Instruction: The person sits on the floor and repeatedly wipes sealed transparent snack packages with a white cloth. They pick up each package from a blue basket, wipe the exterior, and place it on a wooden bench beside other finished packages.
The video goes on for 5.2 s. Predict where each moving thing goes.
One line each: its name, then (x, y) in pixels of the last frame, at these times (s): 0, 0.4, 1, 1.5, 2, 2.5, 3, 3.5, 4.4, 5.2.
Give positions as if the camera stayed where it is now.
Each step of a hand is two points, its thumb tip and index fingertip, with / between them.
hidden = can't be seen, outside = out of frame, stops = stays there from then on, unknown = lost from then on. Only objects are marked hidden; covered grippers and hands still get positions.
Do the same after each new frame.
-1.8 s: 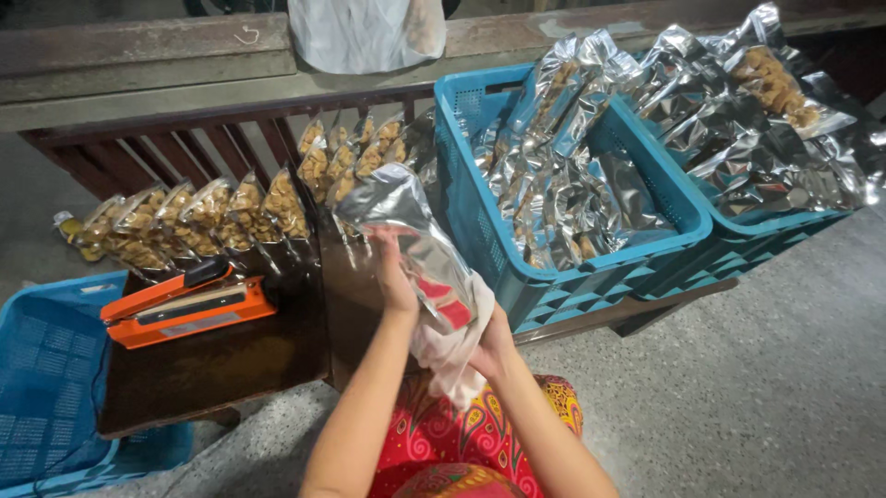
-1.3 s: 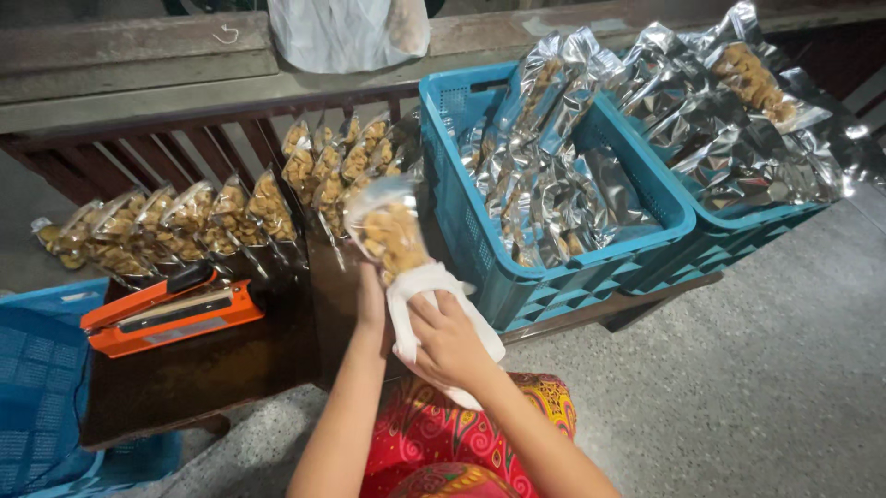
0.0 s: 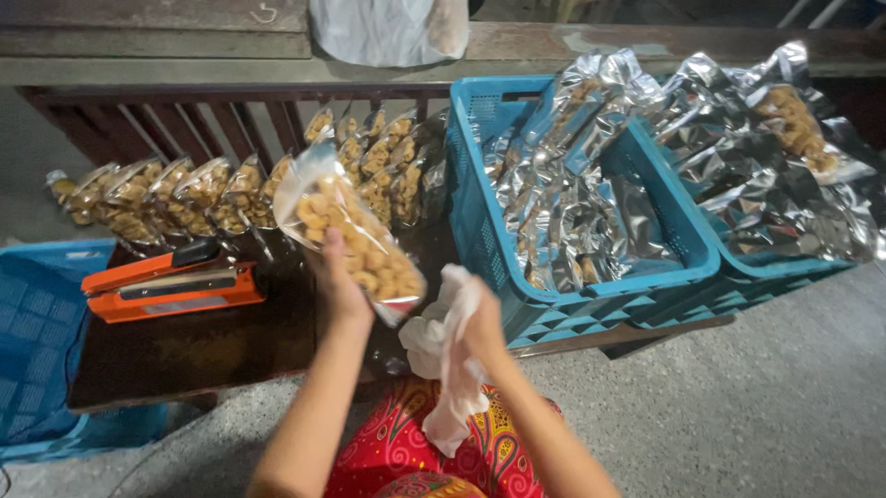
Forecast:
white cloth: (446, 357) (484, 285) (469, 274) (466, 258) (476, 252) (476, 264) (499, 256) (570, 250) (586, 274) (589, 264)
clear and foil snack package: (352, 235) (298, 205) (313, 195) (335, 177) stops
clear and foil snack package: (637, 219) (637, 219) (637, 219) (637, 219) (637, 219) (637, 219) (637, 219) (638, 217) (640, 215) (608, 196)
left hand: (338, 238)/(320, 218) (300, 206)/(275, 191) (314, 205)/(299, 186) (314, 196)/(282, 182) (493, 195)/(498, 181) (491, 189)/(492, 172) (505, 176)/(506, 188) (665, 188)/(662, 189) (641, 217)/(674, 211) (609, 138)/(618, 157)
right hand: (452, 301)/(450, 275) (517, 216)/(517, 200) (492, 222)/(494, 204) (473, 237)/(483, 197) (468, 247)/(496, 188) (467, 244)/(494, 185) (494, 220)/(522, 178) (598, 198)/(607, 196) (650, 242)/(646, 242) (639, 194)/(638, 194)

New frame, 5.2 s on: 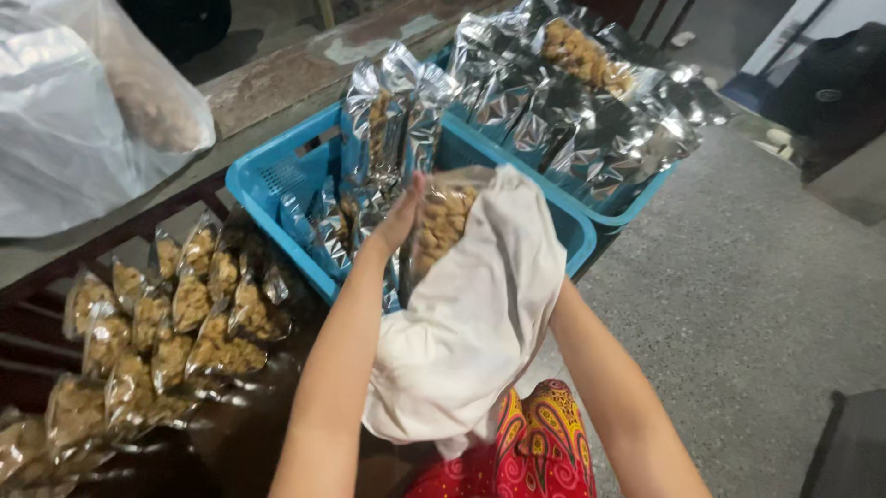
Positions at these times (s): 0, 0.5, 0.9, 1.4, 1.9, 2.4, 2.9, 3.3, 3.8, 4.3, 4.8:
white cloth: (468, 315) (462, 324) (458, 324) (474, 347) (439, 333) (445, 348) (455, 351) (442, 355) stops
clear and foil snack package: (446, 228) (434, 244) (420, 238) (422, 253) (408, 262) (426, 279) (434, 278) (423, 293) (423, 291) (426, 295) (429, 286)
left hand: (411, 177)/(432, 177) (440, 199)/(433, 190) (413, 172)/(400, 180) (426, 182)/(411, 188) (420, 188)/(411, 191) (447, 229)/(445, 213) (442, 225)/(448, 221) (435, 229)/(442, 228) stops
right hand: (472, 221)/(471, 216) (464, 222)/(464, 213) (466, 233)/(464, 222) (596, 225)/(565, 223) (446, 209)/(454, 174) (462, 254)/(462, 229) (478, 239)/(472, 228) (455, 255)/(453, 236) (452, 263)/(446, 233) (448, 272)/(451, 238) (465, 266)/(472, 239)

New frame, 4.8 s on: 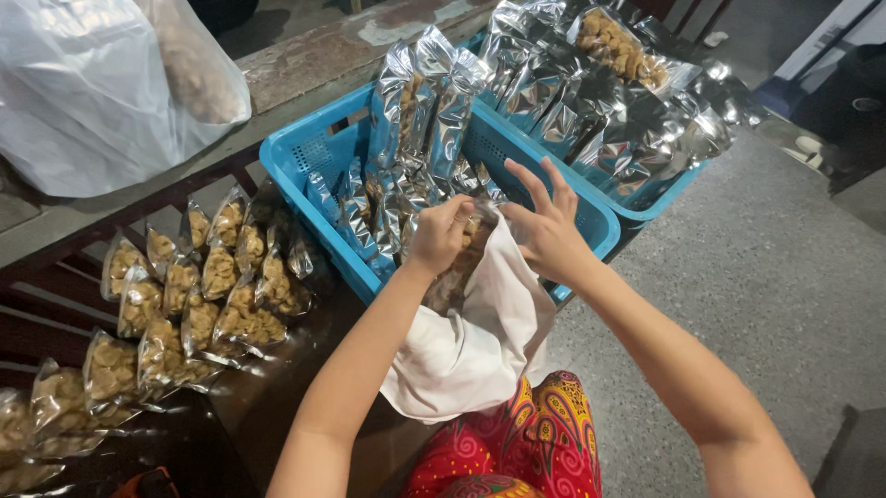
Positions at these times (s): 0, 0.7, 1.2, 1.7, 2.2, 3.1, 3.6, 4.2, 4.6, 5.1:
white cloth: (471, 332) (483, 322) (471, 332) (472, 337) (469, 335) (467, 336) (462, 332) (442, 313) (438, 316) (445, 319)
clear and foil snack package: (457, 263) (465, 256) (455, 265) (459, 267) (455, 253) (452, 246) (450, 242) (431, 183) (440, 176) (437, 194)
left hand: (470, 203)/(473, 204) (474, 214)/(476, 205) (470, 218)/(474, 214) (472, 212)/(476, 207) (448, 198)/(448, 197) (433, 184)/(434, 187) (428, 178)/(425, 172) (439, 206)/(434, 175) (437, 205)/(445, 181) (419, 190)/(437, 176)
right hand: (495, 245)/(504, 218) (523, 218)/(524, 185) (492, 231)/(493, 217) (488, 227)/(490, 212) (508, 232)/(509, 218) (508, 220)/(512, 224) (495, 210)/(483, 205) (419, 227)/(421, 189) (425, 213)/(445, 175) (439, 207)/(457, 171)

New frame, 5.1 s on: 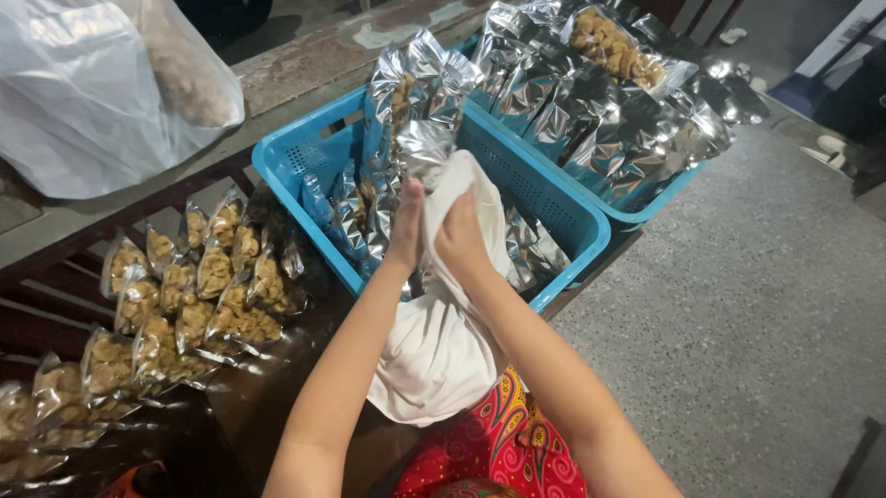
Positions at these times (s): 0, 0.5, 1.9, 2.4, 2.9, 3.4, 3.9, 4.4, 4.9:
clear and foil snack package: (431, 191) (394, 183) (422, 199) (406, 182) (363, 172) (384, 139) (389, 147) (421, 163) (451, 184)
left hand: (411, 187)/(432, 173) (381, 179)/(387, 171) (402, 189)/(420, 166) (379, 186)/(402, 168) (339, 170)/(355, 161) (376, 144)/(364, 118) (341, 146)/(360, 143) (357, 148)/(423, 147) (428, 170)/(435, 152)
right hand: (432, 203)/(449, 168) (406, 221)/(418, 188) (436, 207)/(437, 182) (404, 220)/(416, 184) (410, 227)/(425, 184) (409, 217)/(432, 177) (430, 204)/(439, 171) (401, 235)/(395, 214) (462, 183)/(471, 159)

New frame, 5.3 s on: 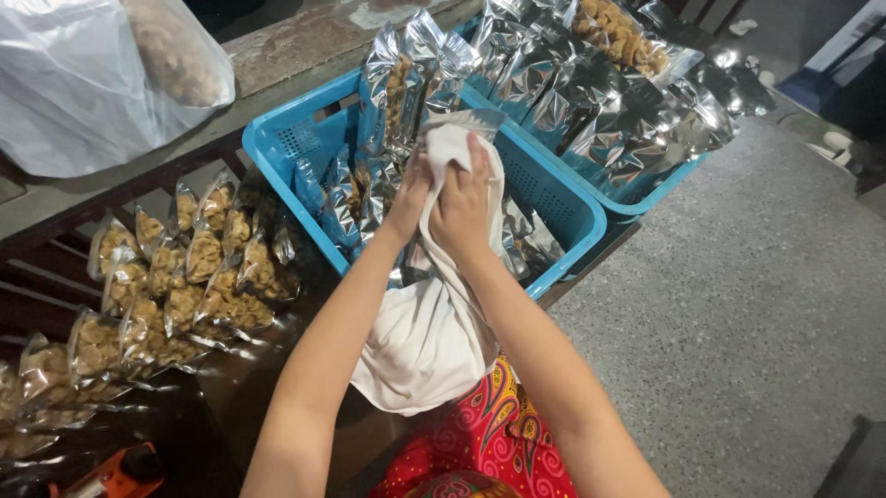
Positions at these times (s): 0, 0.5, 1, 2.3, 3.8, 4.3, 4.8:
clear and foil snack package: (446, 180) (389, 153) (345, 155) (405, 179) (422, 208) (420, 209) (423, 225)
left hand: (420, 161)/(423, 142) (342, 140)/(363, 119) (297, 160)/(326, 138) (359, 134)/(403, 138) (427, 138)/(424, 151) (415, 145)/(418, 141) (436, 168)/(440, 172)
right hand: (438, 185)/(450, 158) (403, 209)/(412, 178) (399, 214)/(408, 181) (436, 191)/(428, 178) (473, 175)/(471, 166) (482, 167)/(477, 152) (459, 182)/(467, 168)

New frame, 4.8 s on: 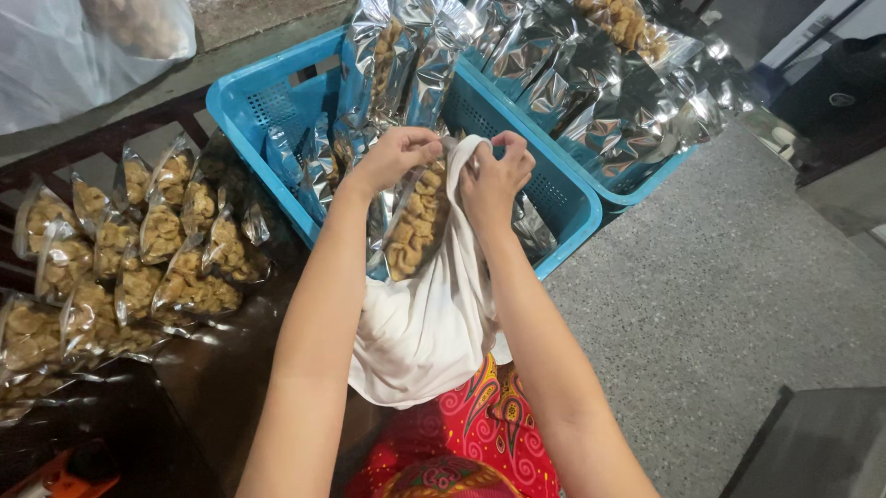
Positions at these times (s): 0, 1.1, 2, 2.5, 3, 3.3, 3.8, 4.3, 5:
white cloth: (432, 302) (436, 303) (438, 299) (438, 294) (437, 285) (445, 289) stops
clear and foil snack package: (418, 210) (414, 203) (426, 202) (421, 160) (94, 210) (39, 469) (45, 455) (47, 445) (62, 435)
left hand: (435, 149)/(437, 153) (431, 133)/(438, 129) (444, 143)/(453, 139) (403, 117)/(415, 101) outside outside outside outside (1, 479)/outside
right hand: (459, 165)/(468, 152) (473, 174)/(470, 163) (470, 165)/(473, 152) (475, 162)/(479, 151) (491, 151)/(496, 151) (468, 163)/(464, 160) (464, 168)/(462, 171) stops

